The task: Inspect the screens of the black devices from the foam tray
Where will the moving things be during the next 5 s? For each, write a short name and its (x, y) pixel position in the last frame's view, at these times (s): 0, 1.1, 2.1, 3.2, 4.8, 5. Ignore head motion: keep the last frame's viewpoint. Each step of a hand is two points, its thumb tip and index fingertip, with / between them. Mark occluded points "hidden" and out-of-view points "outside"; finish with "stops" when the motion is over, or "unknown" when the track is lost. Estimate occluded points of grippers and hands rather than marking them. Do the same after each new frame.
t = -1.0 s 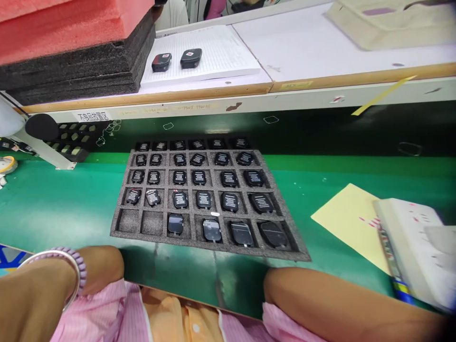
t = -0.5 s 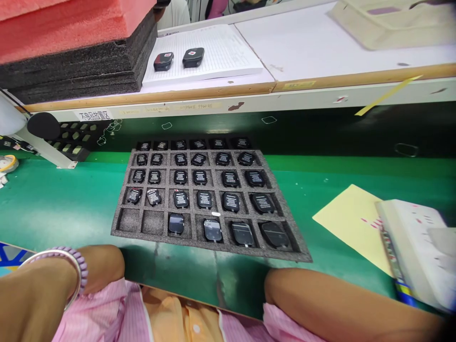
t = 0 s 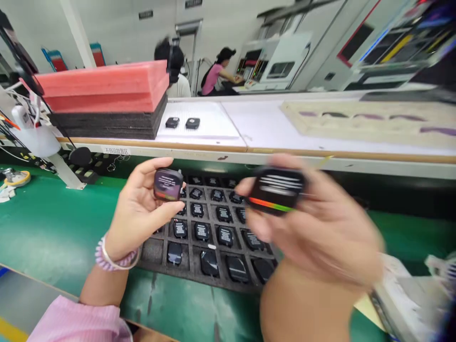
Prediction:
black square smartwatch body: (167, 185) (189, 169) (196, 37) (182, 184) (163, 184) (182, 186)
black square smartwatch body: (276, 191) (218, 170) outside (211, 186) (231, 193) (210, 186)
left hand: (186, 203)/(166, 164) (191, 174)/(191, 150) (209, 76)/outside (196, 194)/(187, 167) (183, 200)/(173, 164) (197, 201)/(185, 164)
right hand: (258, 199)/(246, 162) (211, 178)/(212, 154) (266, 54)/outside (210, 199)/(204, 168) (237, 207)/(234, 165) (202, 200)/(208, 162)

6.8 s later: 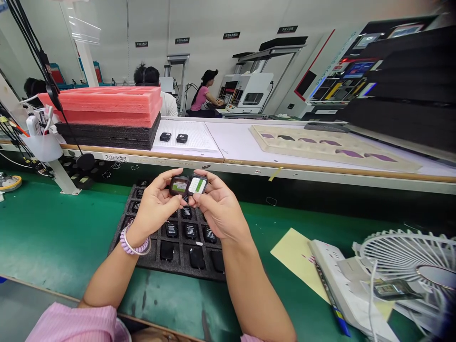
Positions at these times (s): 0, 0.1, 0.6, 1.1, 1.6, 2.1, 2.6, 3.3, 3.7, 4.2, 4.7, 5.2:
left hand: (185, 197)/(182, 171) (184, 196)/(182, 171) (184, 193)/(182, 172) (185, 190)/(179, 176) (183, 194)/(178, 171) (180, 191)/(178, 171) (178, 184)/(176, 173) (178, 190)/(175, 164) (180, 181)/(177, 174) (182, 186)/(176, 173) (181, 189)/(178, 170) (175, 179)/(176, 172)
right hand: (191, 193)/(195, 172) (194, 188)/(195, 173) (191, 192)/(196, 174) (199, 183)/(193, 175) (190, 195)/(194, 171) (201, 182)/(197, 177) (206, 179)/(198, 177) (211, 179)/(203, 176) (212, 179)/(203, 176) (213, 179)/(204, 176) (212, 178)/(205, 175) (203, 183)/(200, 178)

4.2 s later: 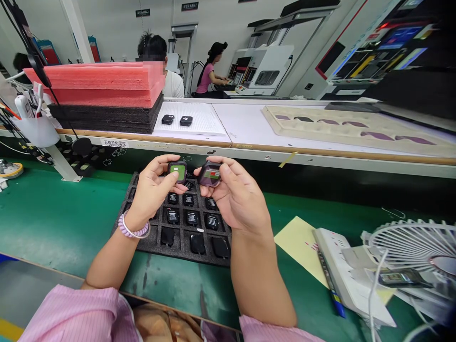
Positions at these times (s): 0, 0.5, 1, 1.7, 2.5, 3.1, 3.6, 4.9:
black square smartwatch body: (177, 172) (180, 169) (177, 172) (150, 200) (129, 232) hidden hidden hidden
black square smartwatch body: (210, 174) (211, 173) (207, 175) (175, 201) (156, 223) (145, 236) stops
black square smartwatch body: (167, 237) (167, 237) (167, 237) (167, 237) (166, 239) (168, 216) (159, 164) (159, 163)
black square smartwatch body: (197, 243) (197, 243) (197, 243) (197, 243) (193, 245) (192, 224) (180, 165) (183, 160)
left hand: (184, 171)/(178, 158) (183, 174)/(180, 155) (176, 164)/(178, 157) (156, 213)/(151, 193) (170, 240)/(164, 232) (179, 222)/(170, 210) (174, 167)/(169, 156) (172, 167)/(167, 149)
right hand: (219, 163)/(209, 161) (219, 162)/(210, 160) (207, 167)/(204, 162) (172, 216)/(170, 189) (192, 239)/(196, 236) (188, 224)/(190, 219) (186, 169)/(183, 155) (194, 167)/(182, 154)

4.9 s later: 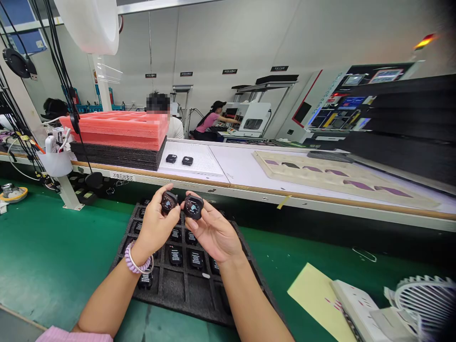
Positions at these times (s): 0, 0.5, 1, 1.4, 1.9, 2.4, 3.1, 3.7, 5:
black square smartwatch body: (168, 202) (169, 203) (169, 204) (170, 204) (170, 204) (171, 204) (179, 200) (181, 203) (183, 207)
left hand: (179, 206)/(173, 187) (180, 206)/(174, 188) (183, 207)/(175, 187) (184, 208)/(176, 187) (184, 208)/(175, 186) (186, 207)/(177, 187) (183, 200)/(179, 185) (185, 207)/(183, 193) (183, 202)/(184, 196)
right hand: (200, 209)/(188, 194) (203, 209)/(191, 194) (204, 210)/(192, 194) (205, 211)/(193, 195) (205, 212)/(192, 195) (201, 213)/(191, 196) (205, 201)/(198, 189) (198, 207)/(197, 195) (201, 202)/(198, 196)

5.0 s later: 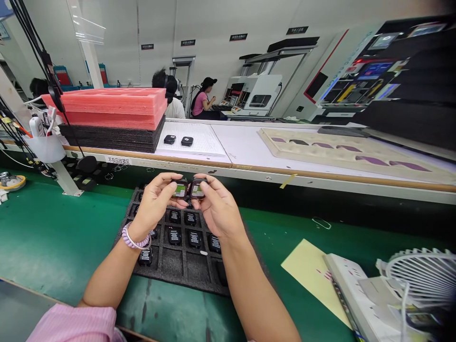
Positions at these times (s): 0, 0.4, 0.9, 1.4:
right hand: (199, 183)/(196, 178) (193, 188)/(196, 178) (193, 193)/(194, 178) (192, 192)/(195, 179)

